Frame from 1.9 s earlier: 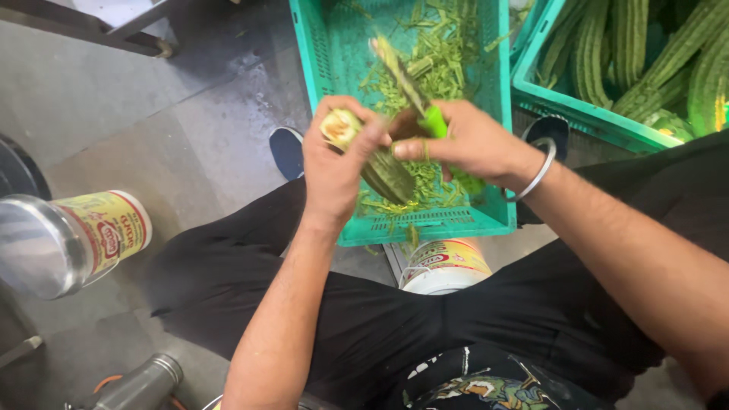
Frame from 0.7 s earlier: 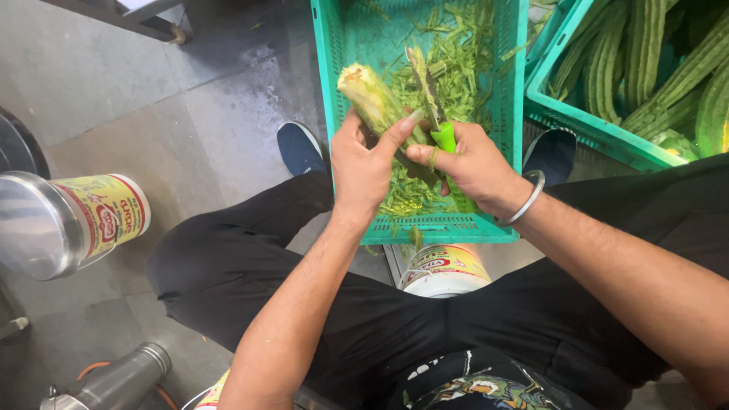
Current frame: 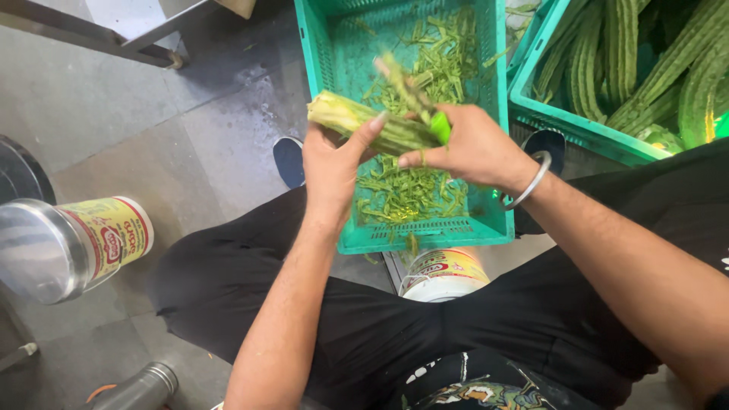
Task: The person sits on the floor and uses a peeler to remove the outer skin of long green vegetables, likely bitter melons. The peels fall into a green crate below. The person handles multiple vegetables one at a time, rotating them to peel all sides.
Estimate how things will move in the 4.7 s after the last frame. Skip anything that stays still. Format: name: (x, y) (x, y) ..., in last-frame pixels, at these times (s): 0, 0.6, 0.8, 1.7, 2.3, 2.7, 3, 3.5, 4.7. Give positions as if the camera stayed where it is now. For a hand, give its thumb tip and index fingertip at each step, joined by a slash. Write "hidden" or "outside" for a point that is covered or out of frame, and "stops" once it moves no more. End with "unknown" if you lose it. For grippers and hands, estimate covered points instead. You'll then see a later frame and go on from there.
green-handled peeler: (431, 116) (428, 132) (428, 132) (472, 148) (464, 132) (456, 114) (456, 114) (456, 114) hidden
ridge gourd (main piece): (376, 125) (390, 158) (387, 153) (365, 142) (404, 150) (417, 170) (419, 173) (441, 177) (437, 107)
short ridge gourd end piece: hidden hidden hidden hidden hidden hidden hidden (420, 183) (384, 82)
left hand: (378, 121)/(351, 105) (392, 161)/(387, 142) (399, 165)/(380, 147) (356, 153)/(354, 143) (385, 161)/(387, 145) (404, 180)/(401, 164) (411, 186)/(403, 173) (413, 188)/(408, 176) (326, 90)/(305, 65)
right hand: (406, 164)/(417, 121) (409, 181)/(424, 158) (403, 177)/(413, 149) (490, 154)/(493, 146) (419, 177)/(409, 134) (425, 186)/(435, 163) (430, 188)/(445, 166) (439, 195)/(428, 169) (446, 50)/(411, 80)

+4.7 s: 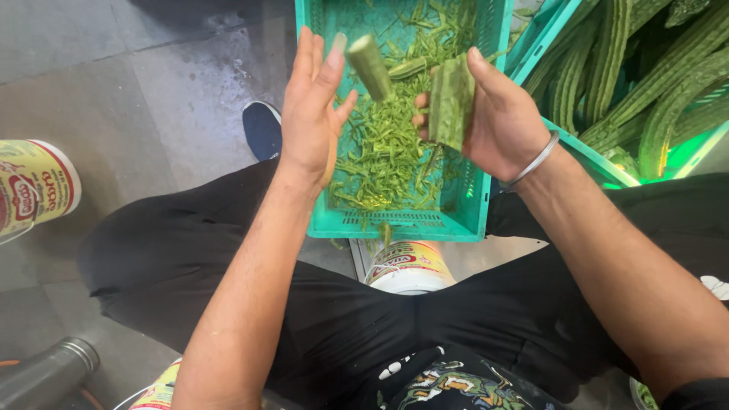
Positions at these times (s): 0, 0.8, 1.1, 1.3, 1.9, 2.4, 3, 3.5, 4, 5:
green-handled peeler: hidden (436, 132) (449, 139) (454, 145) (466, 24) (436, 64) (434, 76) (372, 155) (380, 146) (373, 147)
ridge gourd (main piece): (451, 102) (299, 57) (254, 52) (257, 42) (331, 63) (381, 95) (380, 94) (344, 82) (350, 75) (353, 78)
short ridge gourd end piece: (370, 68) hidden hidden hidden (336, 6) stops
left hand: (334, 61)/(305, 29) (295, 40)/(290, 31) (234, 35)/(245, 25) (246, 27)/(255, 18) (292, 24)/outside (359, 62)/(384, 28) (352, 50)/(376, 31) (317, 38)/(344, 21) (318, 32)/(345, 9) (325, 41)/(350, 15)
right hand: (476, 43)/(427, 69) (446, 135)/(434, 117) (447, 124)/(440, 119) (450, 129)/(448, 128) (466, 54)/(465, 51) (443, 71)/(435, 101) (418, 93)/(428, 115) (381, 139)/(387, 140) (384, 144)/(386, 144) (383, 147)/(393, 155)

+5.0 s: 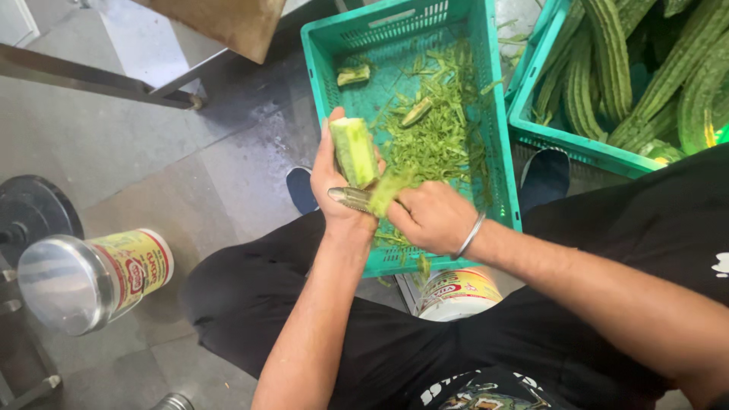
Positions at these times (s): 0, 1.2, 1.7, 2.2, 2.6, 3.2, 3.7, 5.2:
green-handled peeler: (378, 204) (388, 192) (405, 146) (405, 135) (408, 145) (408, 149) (410, 124) (381, 207)
ridge gourd (main piece): (354, 151) (356, 148) (364, 157) (375, 163) (358, 150) (375, 154) (379, 164) (362, 159)
left hand: (325, 132)/(343, 105) (326, 131)/(348, 105) (336, 136)/(357, 110) (337, 135)/(361, 117) (327, 133)/(351, 105) (345, 134)/(367, 111) (347, 132)/(369, 113) (336, 130)/(362, 116)
right hand: (389, 201)/(402, 204) (398, 183)/(410, 189) (404, 163)/(416, 172) (413, 151)/(424, 162) (418, 167)/(419, 177) (408, 162)/(416, 166) (408, 150)/(418, 159) (391, 184)/(400, 182)

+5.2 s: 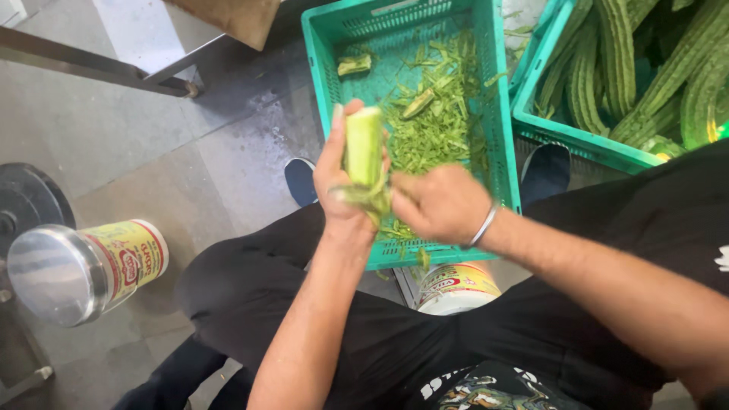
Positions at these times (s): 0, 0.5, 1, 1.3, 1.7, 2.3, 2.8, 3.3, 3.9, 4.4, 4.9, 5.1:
green-handled peeler: (383, 198) (395, 180) (403, 155) (414, 106) (411, 114) (403, 122) (391, 157) (417, 108) (401, 126) (399, 136) (387, 161) (380, 205)
ridge gourd (main piece): (363, 148) (366, 141) (370, 140) (382, 156) (380, 160) (375, 159) (367, 152) (371, 158) (372, 165) (366, 149) (362, 148) (343, 145)
left hand: (337, 118)/(363, 103) (336, 117)/(363, 103) (343, 121)/(365, 93) (359, 129)/(384, 113) (344, 126)/(372, 115) (344, 126)/(373, 112) (338, 123)/(367, 111) (344, 126)/(379, 108) (339, 122)/(367, 113) (328, 125)/(353, 111) (322, 122)/(351, 114) (304, 119)/(342, 107)
right hand: (394, 175)/(402, 173) (402, 173)/(418, 180) (419, 168)/(431, 180) (423, 123)/(436, 138) (406, 136)/(422, 154) (410, 137)/(426, 151) (397, 159)/(411, 170) (428, 121)/(443, 142) (405, 142)/(419, 150) (398, 161)/(409, 168) (392, 170)/(406, 178) (387, 204)/(400, 206)

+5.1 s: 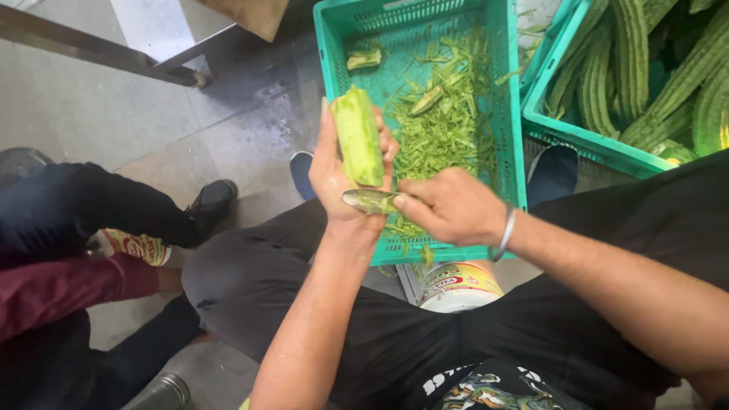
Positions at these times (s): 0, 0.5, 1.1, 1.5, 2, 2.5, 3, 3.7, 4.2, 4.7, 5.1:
green-handled peeler: (392, 202) (418, 124) (390, 195) (433, 106) (409, 162) (418, 153) (402, 171) (396, 185) (395, 194) (427, 109) (423, 127)
ridge gourd (main piece): (358, 139) (392, 163) (371, 145) (391, 151) (387, 149) (391, 154) (380, 147) (376, 146) (366, 145) (394, 151) (393, 154)
left hand: (320, 110)/(359, 100) (362, 125)/(395, 112) (337, 107)/(377, 100) (364, 116)/(396, 95) (357, 115)/(387, 106) (363, 118)/(390, 111) (357, 117)/(376, 115) (347, 118)/(368, 109) (328, 117)/(361, 113) (366, 119)/(397, 102) (363, 126)/(387, 108)
right hand: (399, 201)/(411, 203) (422, 142)/(439, 154) (402, 195)/(415, 193) (443, 122)/(458, 146) (420, 170)/(433, 176) (423, 165)/(434, 173) (415, 175)/(439, 184) (410, 171)/(422, 173) (399, 198)/(416, 208) (440, 124)/(454, 150) (423, 148)/(439, 161)

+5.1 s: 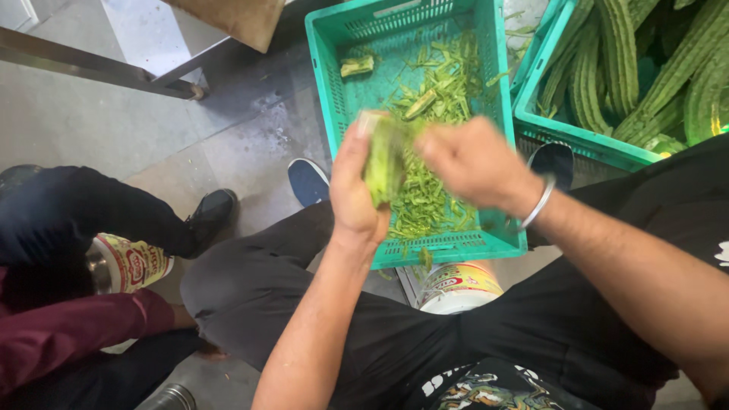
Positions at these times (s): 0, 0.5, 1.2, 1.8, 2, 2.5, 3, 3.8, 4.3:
green-handled peeler: (410, 132) (412, 128) (413, 154) (407, 146) (394, 186) (424, 114) (412, 119) (416, 111) (426, 119)
ridge gourd (main piece): (383, 159) (389, 162) (384, 157) (380, 157) (364, 151) (380, 149) (384, 156) (388, 159) (387, 164)
left hand: (352, 133)/(375, 115) (359, 129)/(384, 113) (356, 126)/(382, 112) (347, 126)/(377, 114) (332, 124)/(361, 115) (357, 125)/(386, 99) (355, 129)/(384, 115) (354, 127)/(391, 122) (357, 135)/(396, 126)
right hand: (411, 152)/(428, 165) (417, 151)/(437, 165) (416, 168)/(433, 183) (418, 157)/(429, 164) (401, 195)/(412, 199) (435, 133)/(445, 156) (414, 149)/(422, 159) (426, 139)/(436, 155) (438, 132)/(449, 158)

